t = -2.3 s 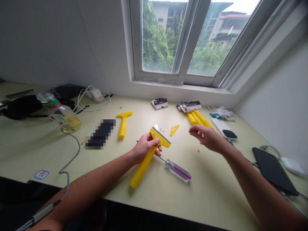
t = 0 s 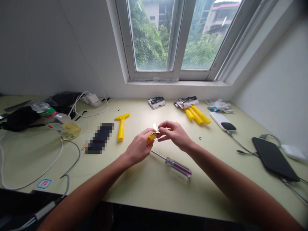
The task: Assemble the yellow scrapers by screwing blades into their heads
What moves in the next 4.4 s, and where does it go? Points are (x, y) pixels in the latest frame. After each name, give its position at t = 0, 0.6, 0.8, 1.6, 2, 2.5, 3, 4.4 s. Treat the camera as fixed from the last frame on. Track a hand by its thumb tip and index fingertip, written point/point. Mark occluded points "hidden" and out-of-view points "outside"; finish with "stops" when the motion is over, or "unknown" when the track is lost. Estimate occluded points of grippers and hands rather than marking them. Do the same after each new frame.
yellow scraper with metal blade: (152, 138) (147, 135) (147, 134) (144, 142) (146, 143) (147, 143) (145, 143) (141, 140)
left hand: (153, 140)/(159, 135) (157, 137)/(156, 135) (154, 135)/(153, 135) (152, 141)/(160, 135) (156, 146)/(162, 134) (157, 146)/(161, 135) (155, 143)/(160, 138) (150, 129)/(147, 126)
right hand: (159, 129)/(159, 129) (159, 130)/(159, 129) (165, 125)/(163, 124) (160, 131)/(163, 135) (162, 132)/(164, 134) (161, 132)/(162, 134) (162, 131)/(163, 135) (163, 128)/(162, 126)

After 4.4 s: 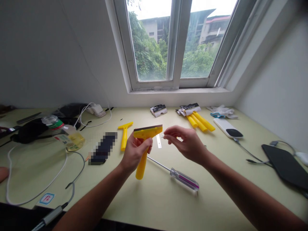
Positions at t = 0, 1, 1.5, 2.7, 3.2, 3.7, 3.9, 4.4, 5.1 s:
yellow scraper with metal blade: (144, 151) (148, 159) (148, 161) (145, 158) (146, 161) (147, 163) (147, 163) (147, 162) (144, 161)
screwdriver with clear purple handle: (176, 175) (176, 175) (176, 175) (182, 170) (201, 117) (188, 124) (188, 124) (186, 124) (179, 133)
small metal screw: (164, 136) hidden hidden (152, 135) (155, 137) (153, 141) (153, 142) (152, 141) (148, 142)
left hand: (153, 139)/(150, 136) (158, 143)/(156, 140) (158, 143)/(154, 140) (150, 139)/(146, 136) (153, 142)/(149, 139) (155, 144)/(151, 140) (155, 144)/(151, 141) (156, 145)/(151, 141) (153, 144)/(149, 141)
right hand: (166, 137)/(164, 135) (163, 137)/(163, 134) (160, 139)/(159, 128) (198, 179)/(194, 170) (225, 104)/(227, 101) (206, 113)/(209, 110) (203, 114)/(206, 110) (202, 112)/(206, 109) (183, 133)/(191, 116)

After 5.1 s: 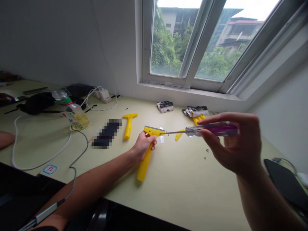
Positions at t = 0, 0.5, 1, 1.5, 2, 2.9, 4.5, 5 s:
screwdriver with clear purple handle: (197, 131) (205, 125) (202, 125) (198, 125) (196, 125) (191, 123) (153, 159) (153, 159)
left hand: (158, 138)/(154, 134) (158, 133)/(152, 130) (157, 132)/(151, 129) stops
right hand: (200, 132)/(214, 116) (215, 129)/(216, 113) (211, 128)/(213, 112) (206, 127)/(212, 105) (206, 125)/(209, 105) (197, 126)/(200, 109) (196, 228)/(174, 202) unknown

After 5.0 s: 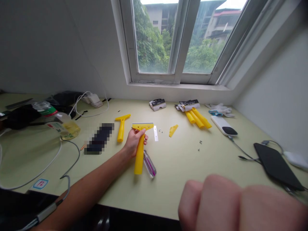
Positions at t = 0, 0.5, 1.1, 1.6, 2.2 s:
left hand: (147, 130)/(143, 130) (145, 129)/(142, 130) (148, 132)/(143, 128) (148, 130)/(148, 126) (151, 132)/(151, 129)

